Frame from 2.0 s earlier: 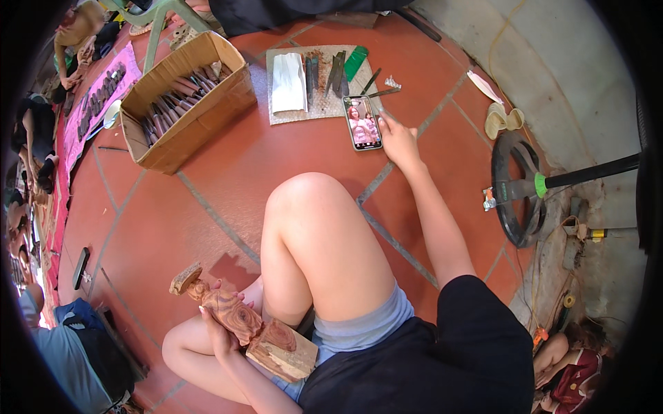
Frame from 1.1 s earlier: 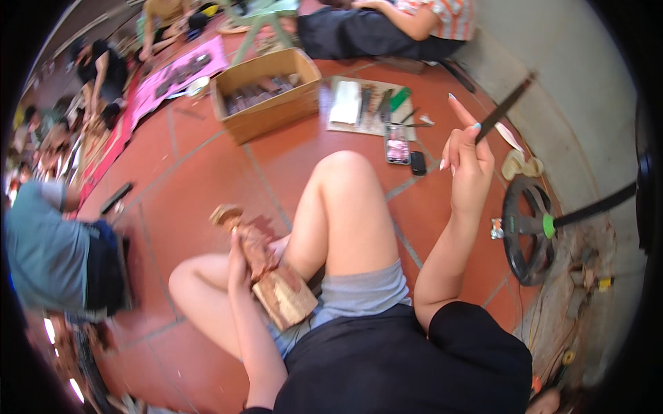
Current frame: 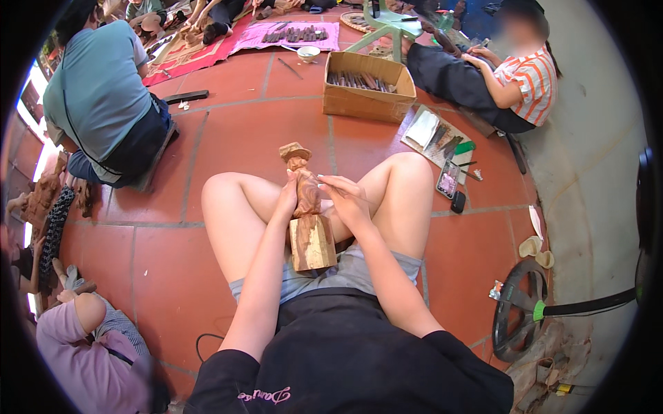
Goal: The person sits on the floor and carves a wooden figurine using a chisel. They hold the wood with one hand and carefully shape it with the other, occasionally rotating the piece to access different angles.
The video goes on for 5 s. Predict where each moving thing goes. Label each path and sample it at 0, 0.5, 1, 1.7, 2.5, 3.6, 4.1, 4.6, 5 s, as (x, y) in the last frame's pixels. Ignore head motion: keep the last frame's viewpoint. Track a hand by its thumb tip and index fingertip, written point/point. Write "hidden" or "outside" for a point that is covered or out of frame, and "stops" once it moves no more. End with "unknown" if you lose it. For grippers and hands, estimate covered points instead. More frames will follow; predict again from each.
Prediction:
carved wooden figurine: (308, 210) (308, 210) (309, 210) (304, 210) (306, 212) (288, 189) (275, 194) (320, 187) (314, 182)
flat metal chisel: hidden (338, 211) (337, 207) (341, 216) (347, 228) (386, 215) (362, 211) (392, 215) (388, 224)
left hand: (288, 169)/(310, 175) (300, 172)/(310, 176) (293, 170)/(308, 173) (280, 171)/(306, 176) (283, 172)/(307, 175) (312, 169)/(278, 149) (283, 195)/(284, 174) (335, 200)/(315, 163) (330, 193)/(313, 171)
right hand: (324, 187)/(323, 180) (320, 201)/(317, 191) (320, 197)/(317, 186) (311, 200)/(305, 191) (323, 218)/(320, 207) (359, 212)/(357, 196) (331, 209)/(327, 206) (362, 201)/(364, 194) (365, 210)/(370, 195)

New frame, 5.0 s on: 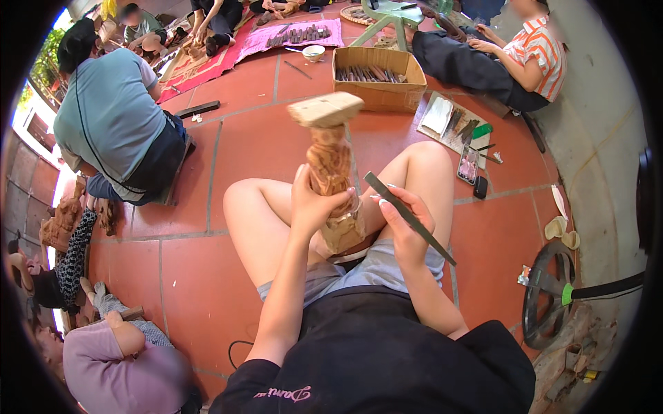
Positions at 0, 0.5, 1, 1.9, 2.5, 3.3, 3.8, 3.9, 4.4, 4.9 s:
carved wooden figurine: (333, 181) (335, 200) (351, 207) (315, 204) (326, 204) (318, 211) (322, 214) stops
flat metal chisel: (409, 217) (412, 214) (425, 238) (372, 192) (381, 178) (378, 189) (354, 195) (353, 203) (357, 207) (360, 208)
left hand: (349, 191)/(330, 170) (355, 206)/(348, 181) (371, 226)/(364, 189) (323, 199)/(324, 187) (336, 201)/(321, 185) (328, 205)/(320, 195) (332, 210)/(326, 196) stops
right hand: (385, 204)/(389, 189) (404, 205)/(394, 199) (389, 232)/(397, 208) (343, 186)/(338, 177) (353, 177)/(350, 174) (348, 185)/(347, 178) (331, 192)/(332, 180) (331, 197)/(332, 185) (337, 204)/(333, 195) (341, 208)/(334, 199)

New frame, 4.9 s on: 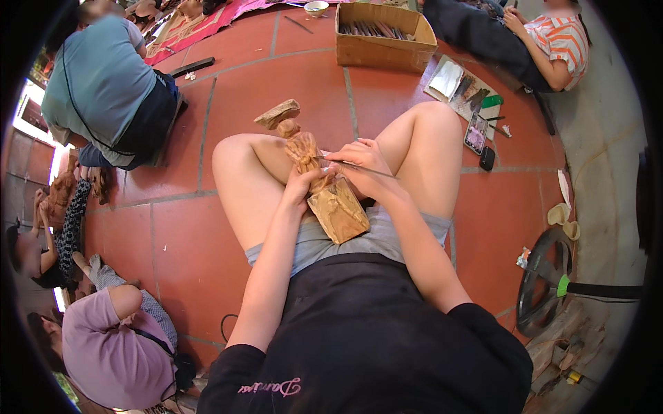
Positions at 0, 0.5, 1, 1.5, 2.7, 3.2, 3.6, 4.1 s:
flat metal chisel: (358, 167) (354, 157) (352, 147) (345, 146) (340, 144) (345, 148) (345, 147) (358, 141)
right hand: (337, 166)/(331, 156) (336, 157)/(331, 153) (330, 149)/(329, 146) (322, 153)/(326, 150) (320, 151)/(322, 151) (324, 154)/(324, 154) (330, 149)/(329, 146) (332, 149)/(331, 150)

